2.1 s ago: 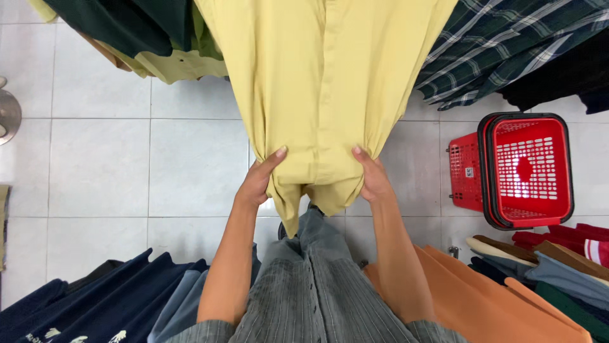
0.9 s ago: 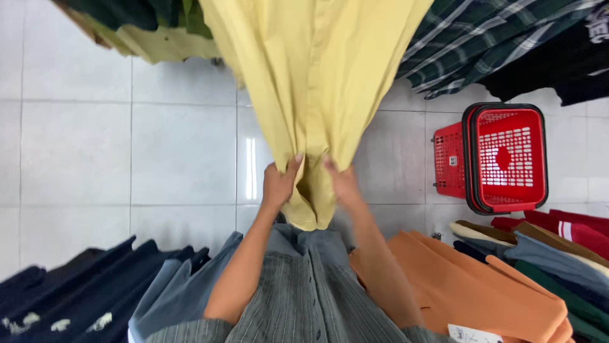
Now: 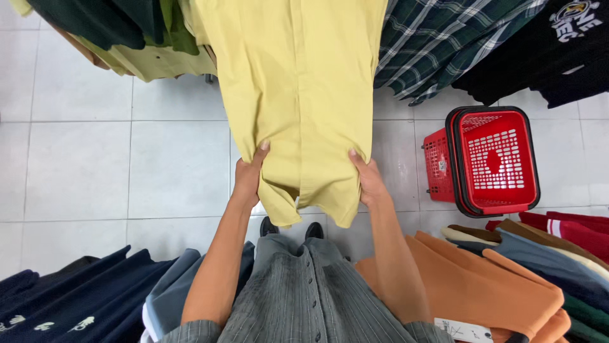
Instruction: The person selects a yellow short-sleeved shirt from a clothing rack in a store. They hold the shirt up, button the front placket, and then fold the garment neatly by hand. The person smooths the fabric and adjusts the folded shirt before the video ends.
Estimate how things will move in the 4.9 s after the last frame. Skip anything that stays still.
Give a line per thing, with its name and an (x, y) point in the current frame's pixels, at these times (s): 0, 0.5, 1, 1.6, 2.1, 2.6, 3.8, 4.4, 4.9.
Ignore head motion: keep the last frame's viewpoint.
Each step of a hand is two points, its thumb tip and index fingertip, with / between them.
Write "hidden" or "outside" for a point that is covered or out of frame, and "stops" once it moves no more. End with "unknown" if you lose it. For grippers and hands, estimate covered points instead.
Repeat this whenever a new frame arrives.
yellow short-sleeved shirt on a clear hanger: (300, 81) (275, 81) (274, 81) (270, 74) (271, 77) (270, 82) (275, 67) (276, 72) (277, 66)
left hand: (270, 142)/(270, 150) (254, 159)/(263, 170) (233, 149)/(246, 146) (198, 139)/(210, 139) (182, 161)/(192, 162) (188, 155)/(188, 162) (197, 141)/(205, 139) (190, 141)/(188, 133) (175, 124)/(183, 124)
right hand: (347, 150)/(346, 149) (304, 157)/(305, 168) (320, 157)/(318, 158) (353, 139)/(344, 149) (366, 154)/(360, 163) (353, 166)/(355, 157) (356, 138)/(351, 137) (356, 138)/(359, 131) (370, 122)/(368, 129)

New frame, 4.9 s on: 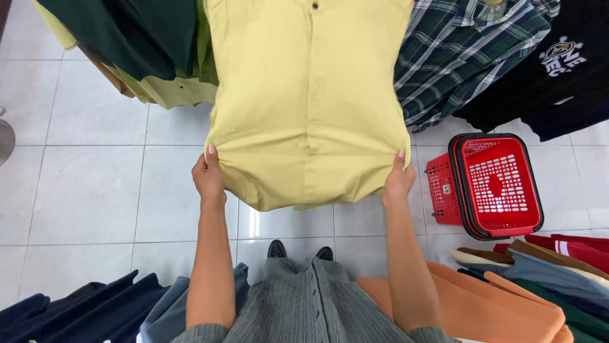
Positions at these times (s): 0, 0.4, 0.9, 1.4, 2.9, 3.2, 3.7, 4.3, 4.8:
yellow short-sleeved shirt on a clear hanger: (308, 100) (305, 93) (309, 98) (311, 81) (309, 105) (310, 73) (310, 110) (310, 82) (317, 93)
left hand: (212, 151)/(218, 152) (214, 126)/(220, 134) (228, 127)/(224, 120) (229, 97)/(237, 96) (253, 132)/(255, 139) (250, 94)/(249, 94) (265, 145)/(262, 145) (279, 112)/(281, 115) (249, 112)/(248, 111)
right hand: (394, 149)/(390, 155) (386, 138)/(384, 137) (385, 132)/(386, 122) (417, 82)/(406, 86) (390, 113)/(388, 120) (416, 81)/(415, 85) (394, 130)/(390, 129) (382, 100)/(375, 100) (413, 89)/(408, 87)

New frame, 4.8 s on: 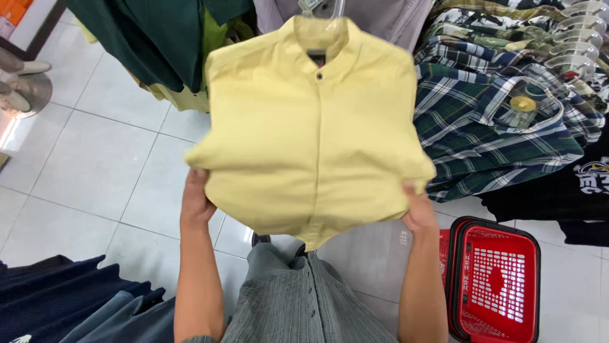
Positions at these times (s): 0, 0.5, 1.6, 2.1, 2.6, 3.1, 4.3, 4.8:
yellow short-sleeved shirt on a clear hanger: (314, 141) (313, 130) (320, 127) (313, 155) (306, 135) (306, 135) (304, 101) (310, 116)
left hand: (213, 160)/(216, 157) (257, 177)/(253, 173) (213, 159)/(218, 158) (242, 200)/(239, 201) (234, 259)/(233, 256) (240, 260)/(239, 264) (311, 120)/(318, 128) (282, 149)/(296, 153)
right hand: (399, 179)/(397, 172) (367, 183)/(368, 186) (415, 181)/(404, 172) (373, 222)/(373, 224) (354, 278)/(353, 283) (368, 241)/(365, 240) (356, 119)/(373, 131) (370, 120)/(395, 129)

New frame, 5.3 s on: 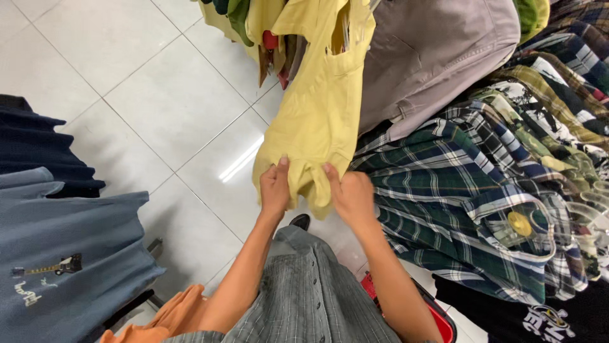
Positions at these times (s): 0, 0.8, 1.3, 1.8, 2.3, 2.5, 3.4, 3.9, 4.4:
yellow short-sleeved shirt on a clear hanger: (316, 110) (327, 120) (324, 125) (326, 133) (331, 135) (325, 136) (326, 142) (328, 145) (345, 140)
left hand: (277, 158)/(283, 174) (245, 174)/(260, 186) (258, 199)/(266, 215) (250, 209)/(261, 213) (246, 213)/(257, 227) (257, 224)/(259, 242) (245, 229)/(248, 234) (257, 238)/(263, 237) (285, 246)/(290, 245)
right hand: (330, 166)/(340, 193) (352, 187)/(349, 220) (323, 210)/(320, 233) (324, 224)/(314, 236) (333, 235)/(325, 237) (308, 242)/(306, 261) (312, 259)/(306, 279) (330, 268)/(318, 272) (369, 260)/(361, 248)

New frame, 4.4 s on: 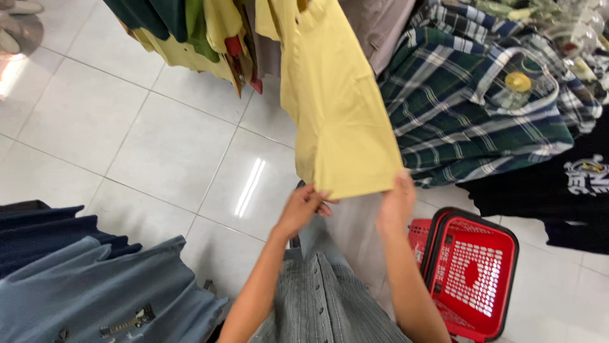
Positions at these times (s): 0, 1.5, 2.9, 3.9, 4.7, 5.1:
yellow short-sleeved shirt on a clear hanger: (335, 95) (332, 30) (247, 20) (206, 17) (175, 4) (172, 1)
left hand: (326, 192)/(330, 192) outside outside outside/(136, 7) outside outside
right hand: (403, 171)/(392, 166) (269, 25)/(268, 15) (232, 92)/(226, 85) (179, 81)/(167, 76) (142, 75)/(147, 72) (138, 70)/(130, 65)

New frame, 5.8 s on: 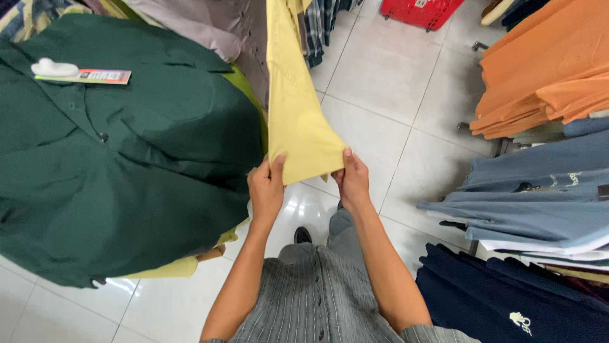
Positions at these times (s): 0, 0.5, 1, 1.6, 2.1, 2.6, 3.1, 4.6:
yellow short-sleeved shirt on a clear hanger: (293, 86) (294, 69) (306, 31) (298, 29) outside outside outside (327, 24)
left hand: (283, 158)/(285, 180) (298, 167)/(300, 188) (357, 161)/(361, 179) (297, 156)/(280, 154) outside (260, 19)/(244, 16) (317, 36)/(306, 53) (322, 97)/(317, 109)
right hand: (347, 149)/(339, 157) (349, 146)/(337, 153) (355, 136)/(350, 157) (378, 88)/(375, 96) outside outside outside outside

